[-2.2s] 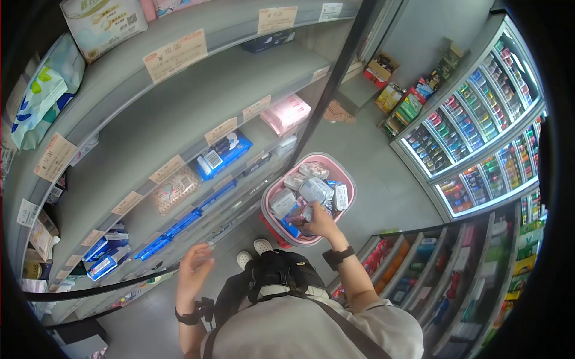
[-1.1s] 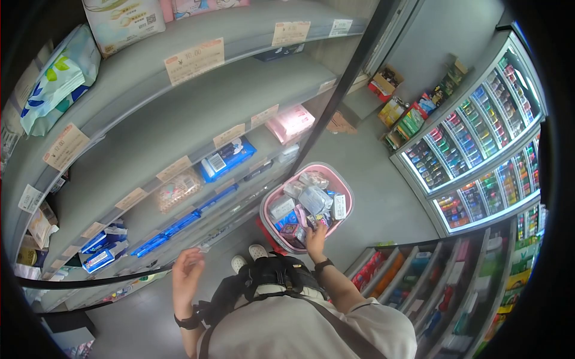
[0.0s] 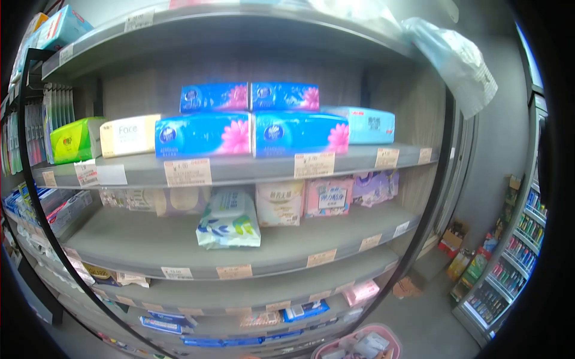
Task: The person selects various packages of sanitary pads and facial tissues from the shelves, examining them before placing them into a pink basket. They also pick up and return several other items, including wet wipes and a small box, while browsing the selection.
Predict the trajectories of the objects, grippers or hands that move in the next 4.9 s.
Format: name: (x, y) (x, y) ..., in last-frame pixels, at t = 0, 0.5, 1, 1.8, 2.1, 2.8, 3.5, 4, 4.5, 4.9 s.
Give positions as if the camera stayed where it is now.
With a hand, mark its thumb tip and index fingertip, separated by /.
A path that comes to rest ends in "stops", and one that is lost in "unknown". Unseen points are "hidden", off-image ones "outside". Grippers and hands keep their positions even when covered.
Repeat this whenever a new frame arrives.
white ABC pad pack with pink circle: hidden hidden hidden (188, 358) (140, 334) (142, 347) (163, 345) (163, 337) (169, 352) (167, 351)

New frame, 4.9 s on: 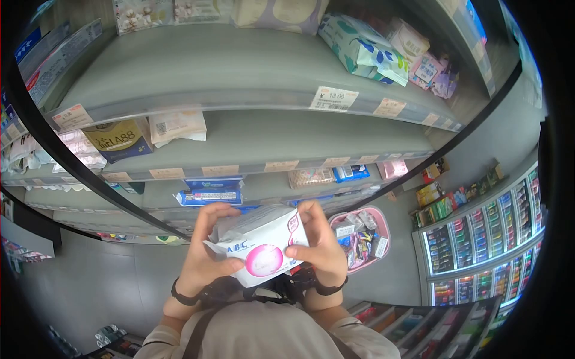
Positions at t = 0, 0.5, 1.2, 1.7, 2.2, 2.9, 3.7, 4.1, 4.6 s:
white ABC pad pack with pink circle: (261, 245) (324, 132) (286, 116) (291, 114) stops
small colourful pink and black pack: hidden hidden hidden (344, 247) (344, 247) (350, 248) (358, 231) (347, 227) (317, 198)
left hand: (244, 263)/(227, 205) (200, 263)/(198, 243) (191, 272)/(190, 259) (207, 280)/(215, 268) (263, 300)/(268, 289) (303, 301)/(304, 291) (367, 242)/(354, 206) (357, 240)/(336, 203) (345, 213)/(296, 167)
right hand: (286, 250)/(294, 209) (341, 136)/(350, 103) (308, 117)/(313, 105) (299, 267)/(294, 255) (335, 293)/(331, 290) (349, 255)/(359, 244) (375, 231)/(376, 208) (361, 246)/(369, 209) (374, 256)/(381, 231)

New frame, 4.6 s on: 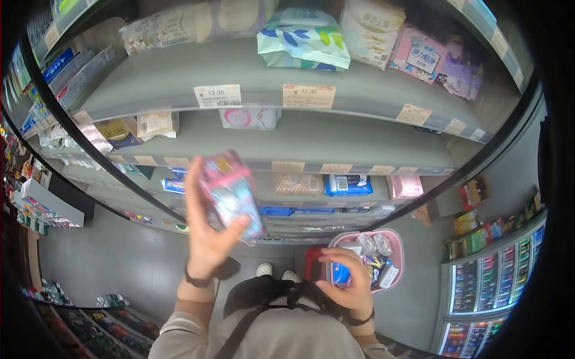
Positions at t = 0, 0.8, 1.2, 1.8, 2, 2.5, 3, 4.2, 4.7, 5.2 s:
small colourful pink and black pack: (230, 196) (201, 138) (199, 129) (195, 120) stops
navy and yellow pad bag with pink edge: (373, 267) (373, 267) (373, 267) (373, 267) (373, 267) (372, 266) (371, 242) (487, 114) (465, 84) (468, 87)
left hand: (248, 218)/(200, 161) (215, 136)/(187, 106) (201, 111)/(187, 98) (193, 108)/(178, 96) (185, 126)/(168, 106) (217, 210)/(217, 203) (315, 254)/(324, 237) (301, 273)/(315, 258) (268, 261)/(278, 248) (279, 259)/(286, 249)
right hand: (316, 284)/(329, 257) (357, 276)/(364, 261) unknown

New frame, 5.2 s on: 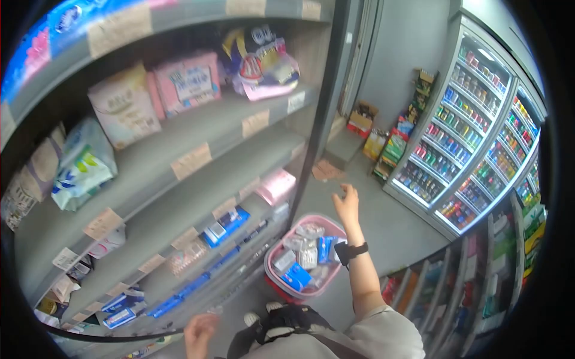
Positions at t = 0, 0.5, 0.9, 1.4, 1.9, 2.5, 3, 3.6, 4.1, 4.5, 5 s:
white and pale pink ABC pack: (338, 250) (339, 247) (308, 238) (242, 298) (222, 299) (204, 282) (162, 201) (150, 200) (141, 199) stops
white and pale blue ABC pack: (285, 261) (285, 261) (285, 261) (285, 261) (285, 261) (285, 261) (285, 261) (285, 261) (285, 261) (282, 261) (269, 252)
left hand: (212, 327)/(212, 316) (227, 326)/(225, 314) (229, 324)/(227, 312) (241, 314)/(207, 278) (224, 313)/(190, 286) (202, 334)/(167, 301) (194, 343)/(187, 330) (201, 343)/(197, 330) (209, 330)/(207, 317) (219, 327)/(216, 315) (228, 319)/(222, 305)
right hand: (333, 198)/(343, 186) (332, 256)/(347, 246) (323, 240)/(321, 232) (259, 282)/(246, 268) (243, 307)/(230, 272) (222, 281)/(201, 249) (168, 197)/(166, 179) (156, 193)/(150, 176) (286, 252)/(286, 238) (283, 252)/(291, 250) (276, 252)/(279, 239)

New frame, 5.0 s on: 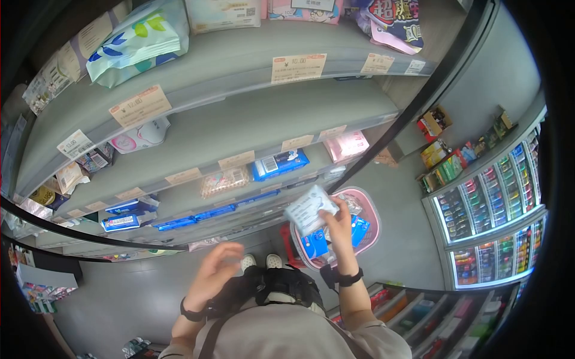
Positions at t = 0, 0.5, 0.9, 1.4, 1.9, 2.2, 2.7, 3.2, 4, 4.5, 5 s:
white and pale blue ABC pack: (311, 209) (243, 243) (230, 233) (250, 264) (303, 113) (274, 93) (276, 87) (253, 87) (253, 87) (253, 87) hidden
blue tissue pack with pink flower: (314, 244) (314, 244) (314, 244) (314, 244) (314, 244) (314, 244) (314, 244) (314, 244) (310, 236) (253, 247) (244, 246)
left hand: (239, 267)/(241, 249) (216, 242)/(230, 224) (227, 254)/(212, 220) (241, 264)/(238, 243) (205, 269)/(208, 255) (202, 274)/(204, 262) (196, 270)/(201, 261) (202, 264)/(206, 256) (225, 263)/(226, 250) (232, 251)/(226, 223) (221, 257)/(213, 226)
right hand: (319, 214)/(328, 201) (266, 273)/(278, 245) (266, 263)/(269, 231) (256, 273)/(251, 234) (317, 118)/(312, 99) (281, 85)/(286, 71) (296, 81)/(293, 61) (323, 223)/(332, 214) (312, 236)/(317, 219) (275, 245)/(271, 219) (265, 259)/(268, 225)

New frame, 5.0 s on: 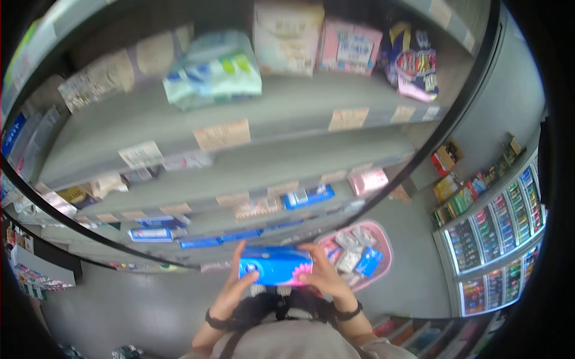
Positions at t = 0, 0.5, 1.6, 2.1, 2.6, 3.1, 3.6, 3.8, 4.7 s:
blue tissue pack with pink flower: (276, 266) (291, 268) hidden outside outside outside outside outside hidden
lavender and cream pad pack: (347, 283) (347, 283) (347, 283) (347, 283) (347, 283) (344, 279) (332, 276) (335, 279) (280, 280)
left hand: (255, 273)/(246, 246) (235, 293)/(243, 258) (228, 300)/(238, 287) (238, 295)/(246, 284) (256, 286)/(262, 278) (235, 287)/(241, 279) (247, 288)/(253, 278) (254, 286)/(260, 277) (246, 279)/(230, 243)
right hand: (296, 277)/(300, 247) (317, 276)/(311, 244) unknown

